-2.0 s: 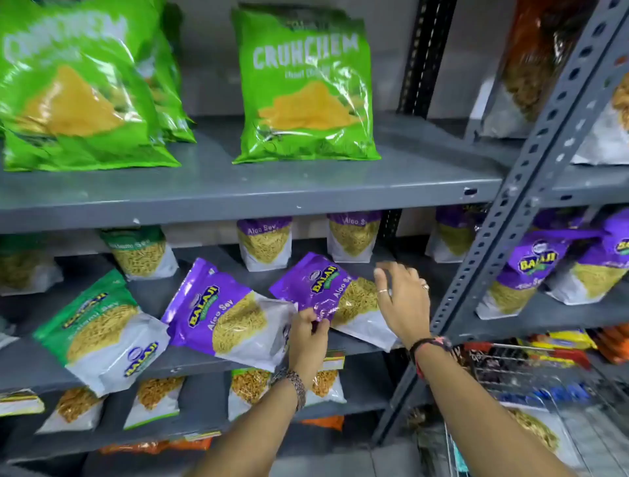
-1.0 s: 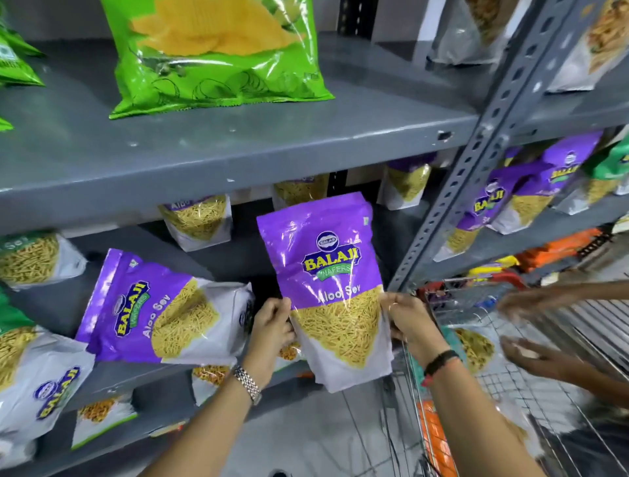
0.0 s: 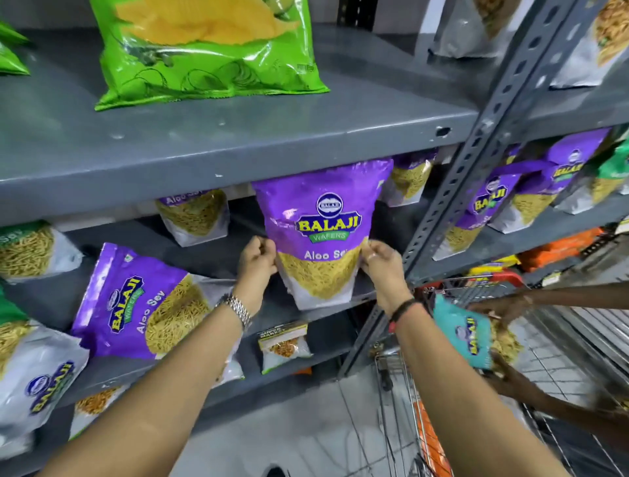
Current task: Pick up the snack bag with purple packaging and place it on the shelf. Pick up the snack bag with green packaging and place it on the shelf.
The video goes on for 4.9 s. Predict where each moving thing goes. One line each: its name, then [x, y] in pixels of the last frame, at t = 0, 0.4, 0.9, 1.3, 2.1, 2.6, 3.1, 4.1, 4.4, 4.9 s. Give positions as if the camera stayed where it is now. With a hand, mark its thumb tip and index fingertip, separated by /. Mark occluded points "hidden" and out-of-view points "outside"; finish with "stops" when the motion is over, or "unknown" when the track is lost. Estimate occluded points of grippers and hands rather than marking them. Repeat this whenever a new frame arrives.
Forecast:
purple Balaji Aloo Sev bag: [322, 239] [302, 226] [313, 219] stops
purple Balaji Aloo Sev bag: [155, 311] [155, 311] [155, 311] [157, 312] [221, 318] [224, 337] [194, 288] [149, 252] stops
green Balaji Ratlami Sev bag: [30, 364] [30, 364] [30, 364] [30, 364] [30, 364] [30, 364] [30, 364] [30, 364] [30, 364] [1, 368]
left hand: [272, 246]/[272, 252] [256, 224]/[258, 239] [101, 341]/[107, 337] [142, 351]/[161, 353] [193, 348]/[202, 365] [164, 371]/[181, 384] [137, 316]/[150, 328] outside outside outside
right hand: [362, 247]/[356, 250] [338, 235]/[334, 231] [264, 283]/[252, 288] [169, 271]/[178, 276] [264, 288]/[266, 301] [286, 312]/[288, 329] [251, 270]/[250, 276] [154, 317]/[145, 320] [53, 318]/[42, 331] [15, 339]/[20, 340]

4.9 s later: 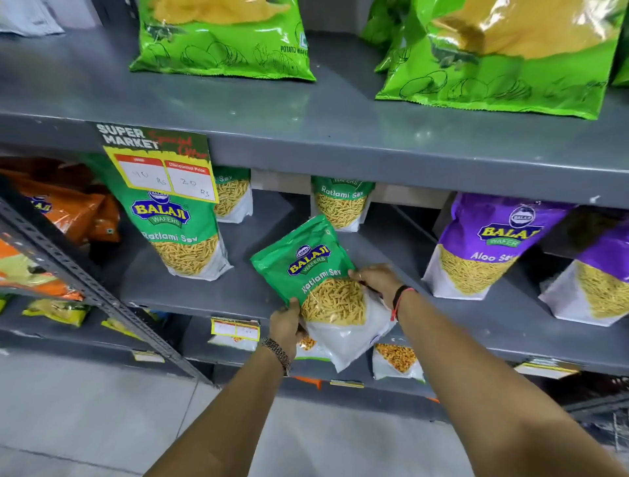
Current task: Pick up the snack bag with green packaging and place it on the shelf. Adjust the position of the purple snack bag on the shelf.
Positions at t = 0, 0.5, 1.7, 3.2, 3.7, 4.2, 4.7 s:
purple Balaji Aloo Sev bag: [488, 247] [488, 247] [488, 247] [488, 247] [493, 250] [524, 257] [528, 257]
green Balaji Ratlami Sev bag: [324, 290] [356, 304] [320, 237] [341, 234] stops
left hand: [296, 297]/[300, 313] [318, 306]/[314, 314] [278, 238]/[288, 239] [337, 292]/[345, 295] [441, 247]/[432, 258] [471, 257]/[463, 259] [466, 271]/[461, 278]
right hand: [348, 273]/[359, 277] [407, 312]/[415, 322] [356, 250]/[355, 242] [433, 302]/[433, 296] [489, 289]/[498, 260] [508, 292]/[516, 269] [527, 302]/[527, 280]

